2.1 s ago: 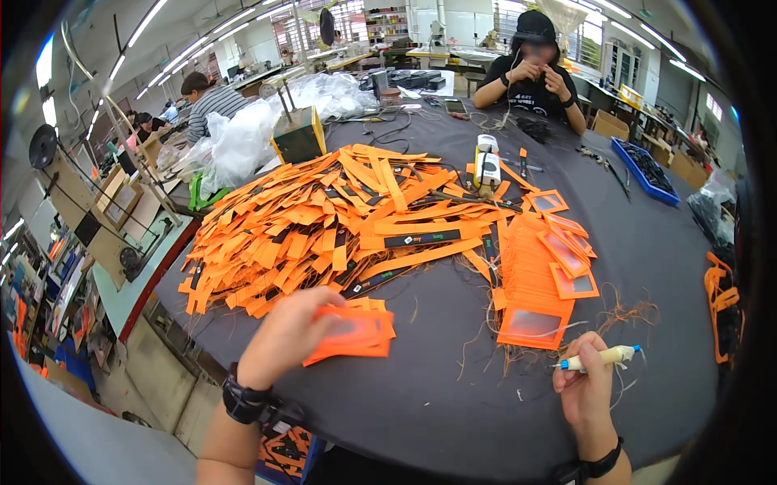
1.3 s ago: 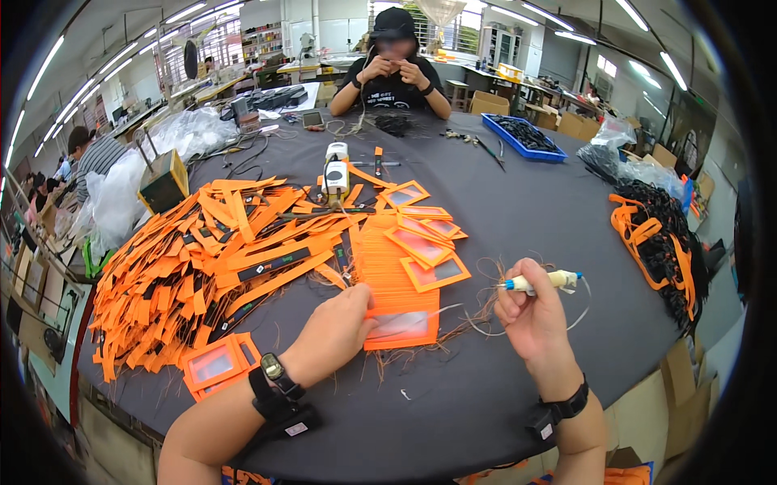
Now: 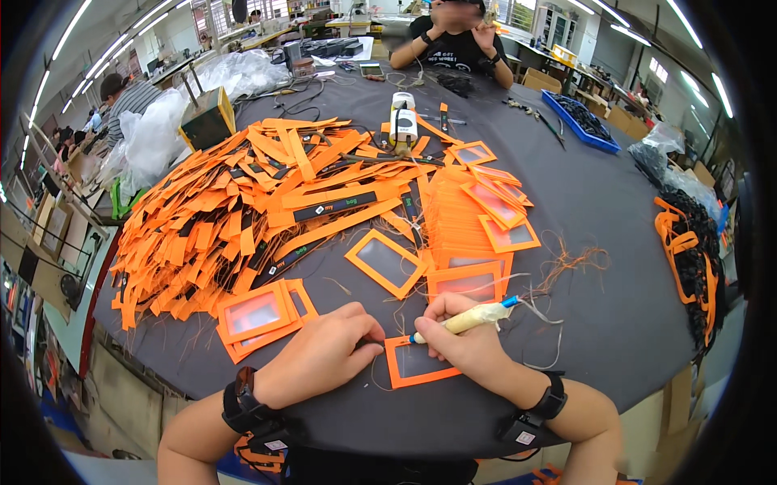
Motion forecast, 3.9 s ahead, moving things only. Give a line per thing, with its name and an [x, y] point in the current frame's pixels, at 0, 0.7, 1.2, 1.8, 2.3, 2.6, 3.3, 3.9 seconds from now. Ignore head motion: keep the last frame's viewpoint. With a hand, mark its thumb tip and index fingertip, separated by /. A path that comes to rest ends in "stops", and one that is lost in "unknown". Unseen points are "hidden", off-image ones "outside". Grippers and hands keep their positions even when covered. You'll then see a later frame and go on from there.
tape-wrapped blue heat pen: [467, 319] [460, 329] [456, 331] [478, 311] [550, 270] [558, 267] [470, 388] [468, 415]
orange card holder with clear window: [424, 358] [422, 359] [422, 358] [426, 358] [430, 355] [431, 356] [405, 378] [405, 376]
left hand: [379, 351]/[376, 339] [380, 352]/[374, 345] [382, 350]/[377, 342] [345, 295]/[341, 285] [399, 371]/[385, 335] [398, 358]/[389, 336] [367, 408]/[377, 366] [378, 415]/[378, 369]
right hand: [418, 323]/[426, 326] [410, 334]/[422, 335] [406, 338]/[419, 337] [437, 307]/[439, 315] [529, 251]/[522, 263] [537, 245]/[529, 258] [428, 395]/[433, 384] [430, 422]/[437, 401]

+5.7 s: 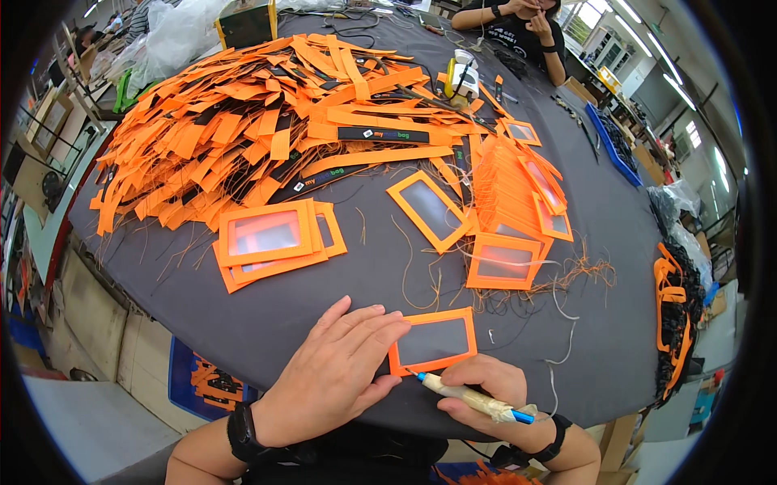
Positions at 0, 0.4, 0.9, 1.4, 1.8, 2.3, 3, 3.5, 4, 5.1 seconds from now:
tape-wrapped blue heat pen: [474, 399] [472, 398] [476, 397] [562, 332] [545, 327] [529, 321] [572, 303] [551, 319] [552, 318] [601, 284]
orange card holder with clear window: hidden [432, 341] [434, 341] [435, 340] [437, 341] [458, 333] [497, 267] [498, 288] [497, 287] [477, 259]
right hand: [433, 407]/[445, 381] [432, 408]/[443, 381] [443, 404]/[453, 380] [563, 315]/[551, 313] [521, 317]/[515, 300] [497, 322]/[508, 293] [544, 290]/[567, 265] [535, 305]/[554, 280] [534, 300]/[556, 282] [588, 279]/[577, 259]

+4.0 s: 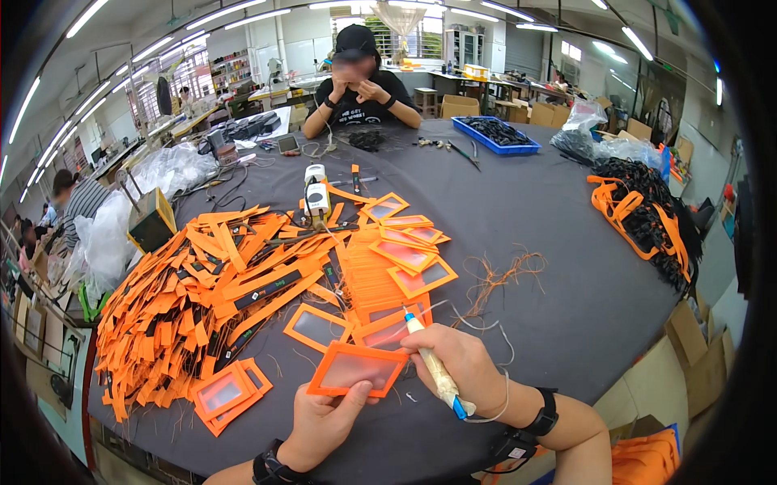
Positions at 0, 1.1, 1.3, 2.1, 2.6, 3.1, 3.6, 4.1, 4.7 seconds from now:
tape-wrapped blue heat pen: [435, 365] [473, 309] [466, 317] [468, 319] [467, 319] [446, 353] [450, 355] [474, 322] [455, 341]
orange card holder with clear window: [358, 371] [341, 358] [342, 357] [342, 358] [342, 358] [353, 363] [355, 367] [354, 361] [389, 387]
left hand: [366, 383]/[374, 374] [341, 366]/[359, 360] [342, 367]/[360, 361] unknown
right hand: [416, 357]/[410, 342] [455, 315]/[433, 306] [448, 324]/[428, 317] [448, 325]/[431, 317] [448, 324]/[430, 317] [412, 360]/[411, 336] [419, 355]/[419, 339] [449, 313]/[447, 301] [431, 344]/[418, 335]

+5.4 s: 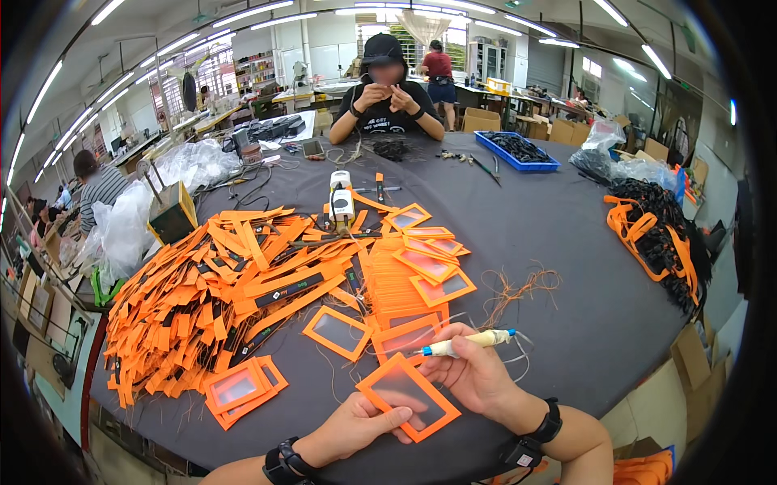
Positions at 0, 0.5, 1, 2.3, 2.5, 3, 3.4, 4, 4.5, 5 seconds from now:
tape-wrapped blue heat pen: [466, 343] [464, 344] [464, 343] [467, 343] [467, 343] [466, 342] [478, 338] [464, 361] [465, 361] [454, 359]
orange card holder with clear window: [408, 396] [408, 398] [409, 400] [410, 400] [410, 401] [410, 402] [406, 388] [406, 377] [412, 395] [416, 398]
right hand: [456, 339]/[437, 338] [454, 339]/[436, 338] [454, 339]/[435, 339] [456, 340]/[439, 341] [455, 340]/[439, 341] [456, 338]/[438, 340] [459, 332]/[439, 321] [428, 366]/[432, 345] [439, 359]/[436, 351] [432, 362]/[431, 356]

